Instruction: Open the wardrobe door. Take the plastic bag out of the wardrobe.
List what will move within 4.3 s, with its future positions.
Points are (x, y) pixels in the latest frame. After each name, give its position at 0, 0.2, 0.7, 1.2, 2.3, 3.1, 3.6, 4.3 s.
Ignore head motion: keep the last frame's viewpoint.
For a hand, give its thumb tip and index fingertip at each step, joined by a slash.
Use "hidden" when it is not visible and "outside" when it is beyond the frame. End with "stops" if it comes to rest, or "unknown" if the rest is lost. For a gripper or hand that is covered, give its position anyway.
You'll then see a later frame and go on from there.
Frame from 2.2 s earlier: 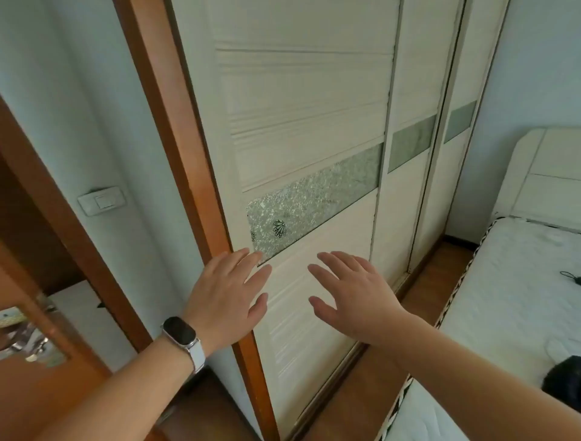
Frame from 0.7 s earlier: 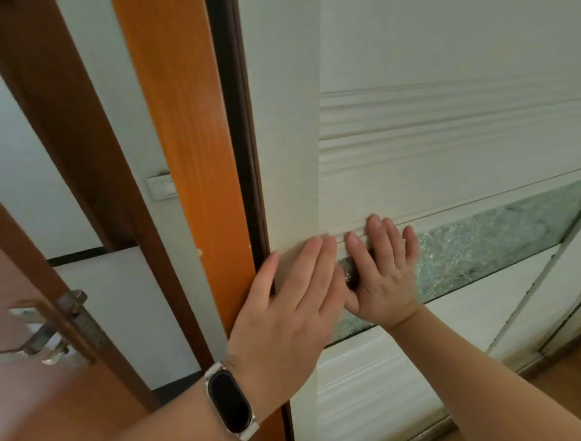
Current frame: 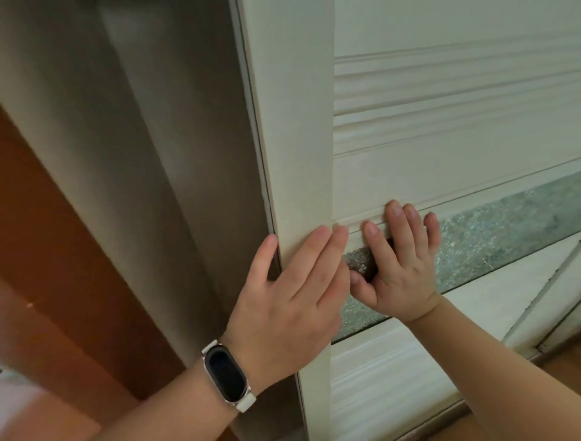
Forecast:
white sliding wardrobe door: (445, 186) (493, 167) (577, 151) outside outside outside outside outside
left hand: (332, 288)/(333, 255) (369, 274)/(373, 241) (430, 249)/(447, 214) (457, 241)/(479, 210) (559, 198)/(580, 178) outside (527, 230)/(535, 210) (346, 285)/(343, 270)
right hand: (347, 261)/(370, 210) (386, 249)/(409, 198) (450, 223)/(480, 173) (479, 214)/(509, 165) (580, 177)/outside outside outside (382, 282)/(379, 263)

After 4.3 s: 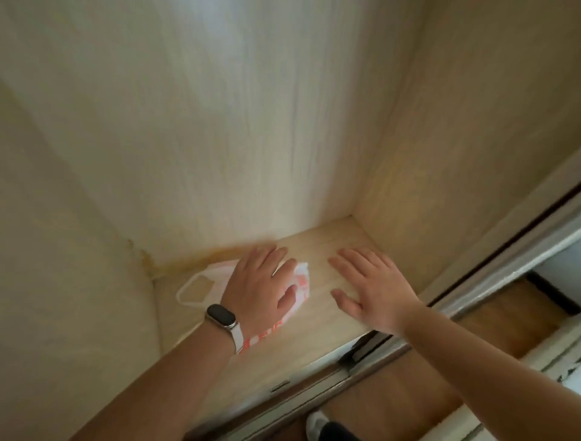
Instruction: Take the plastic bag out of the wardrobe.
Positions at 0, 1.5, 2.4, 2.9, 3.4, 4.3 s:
white plastic bag with red print: (250, 300) (282, 296) (288, 293) (298, 293) (263, 297) (233, 274)
left hand: (288, 288)/(287, 266) (215, 322)/(208, 320) (227, 316)/(215, 322) (224, 314)/(223, 310) (233, 292)/(229, 293) (242, 266)/(238, 258)
right hand: (334, 289)/(334, 261) (238, 332)/(236, 312) (241, 323)/(237, 313) (239, 306)/(234, 304) (236, 298)/(232, 288) (245, 286)/(242, 255)

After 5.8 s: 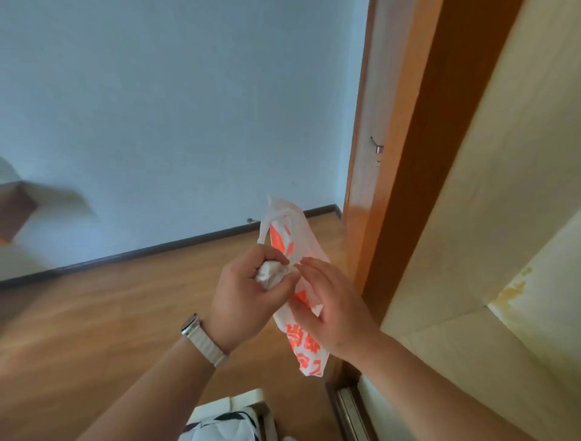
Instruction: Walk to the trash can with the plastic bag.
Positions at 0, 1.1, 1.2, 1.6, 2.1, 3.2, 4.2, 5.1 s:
white plastic bag with red print: (298, 277) (118, 206) (107, 200) (103, 172) (73, 163) outside outside outside
left hand: (298, 275)/(288, 264) (116, 199)/(103, 197) (110, 194)/(97, 192) (105, 161)/(95, 161) (68, 151)/(59, 152) outside outside outside
right hand: (285, 296)/(290, 265) (120, 212)/(119, 203) (112, 206)/(109, 199) (109, 175)/(102, 174) (75, 168)/(67, 166) outside outside outside

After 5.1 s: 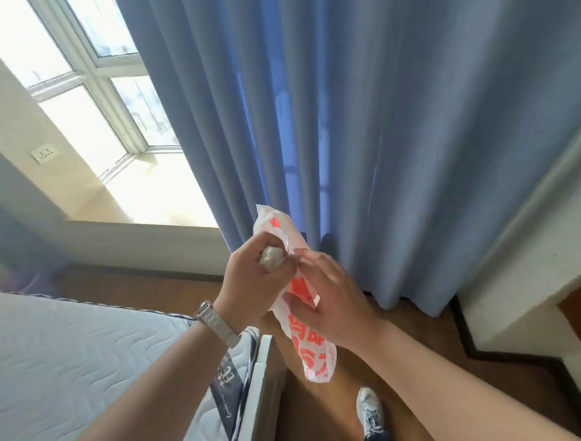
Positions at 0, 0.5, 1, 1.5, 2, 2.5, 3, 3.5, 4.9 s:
white plastic bag with red print: (295, 291) (293, 186) (224, 163) (136, 168) (86, 166) (57, 144) outside outside outside
left hand: (293, 257)/(284, 259) (288, 164)/(278, 168) (218, 141)/(211, 149) (123, 147)/(119, 154) (70, 147)/(65, 154) (42, 127)/(37, 135) outside outside outside
right hand: (285, 293)/(288, 260) (288, 190)/(283, 173) (223, 172)/(218, 158) (139, 170)/(129, 163) (89, 174)/(77, 169) (62, 154)/(51, 150) (5, 167)/outside outside outside

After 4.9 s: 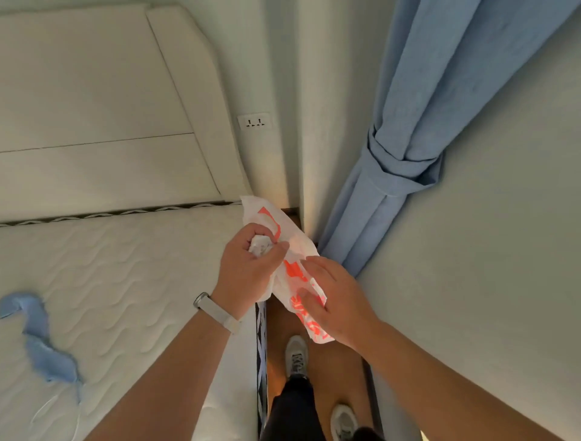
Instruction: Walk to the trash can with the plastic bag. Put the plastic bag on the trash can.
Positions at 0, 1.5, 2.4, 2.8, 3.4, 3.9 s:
white plastic bag with red print: (289, 271) (302, 285) (308, 282) (309, 281) (313, 283) (316, 284)
left hand: (287, 242)/(277, 246) (308, 283)/(307, 279) (306, 276)/(309, 277) (298, 272)/(303, 269) (293, 270)/(297, 269) (313, 287)/(316, 285)
right hand: (300, 285)/(300, 262) (312, 290)/(312, 289) (311, 278)/(313, 266) (323, 272)/(323, 272) (340, 280)/(341, 282) (342, 283)/(340, 284)

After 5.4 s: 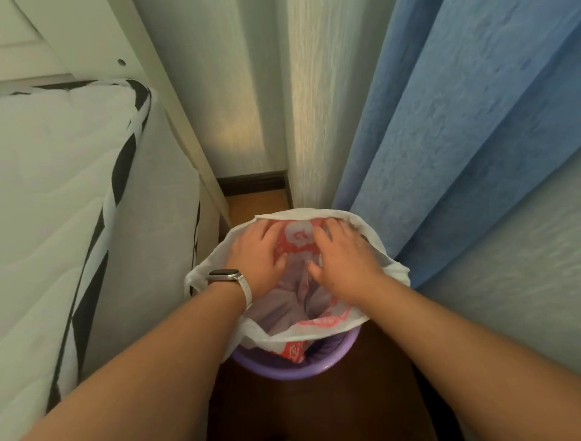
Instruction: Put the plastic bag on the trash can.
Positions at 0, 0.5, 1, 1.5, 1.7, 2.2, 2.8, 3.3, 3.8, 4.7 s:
white plastic bag with red print: (295, 282) (293, 283) (309, 304) (359, 320) (354, 323) (357, 341) (356, 328) (353, 328) (350, 323) (355, 328)
purple plastic trash can: (292, 314) (292, 306) (308, 335) (352, 340) (353, 339) stops
left hand: (287, 253)/(286, 222) (266, 245)/(258, 228) (273, 265)/(270, 259) (340, 342)/(330, 327) (314, 361)/(303, 318) (326, 392)/(319, 331) (282, 357)/(287, 316) (276, 324)/(278, 291) (269, 300)/(261, 307) (363, 394)/(347, 351)
right hand: (306, 258)/(310, 225) (326, 252)/(329, 251) (361, 285)/(365, 296) (420, 314)/(416, 325) (421, 322)/(422, 330) (383, 384)/(379, 356) (393, 416)/(398, 423) (402, 391)/(400, 391) (434, 325)/(420, 341) (380, 384)/(384, 341)

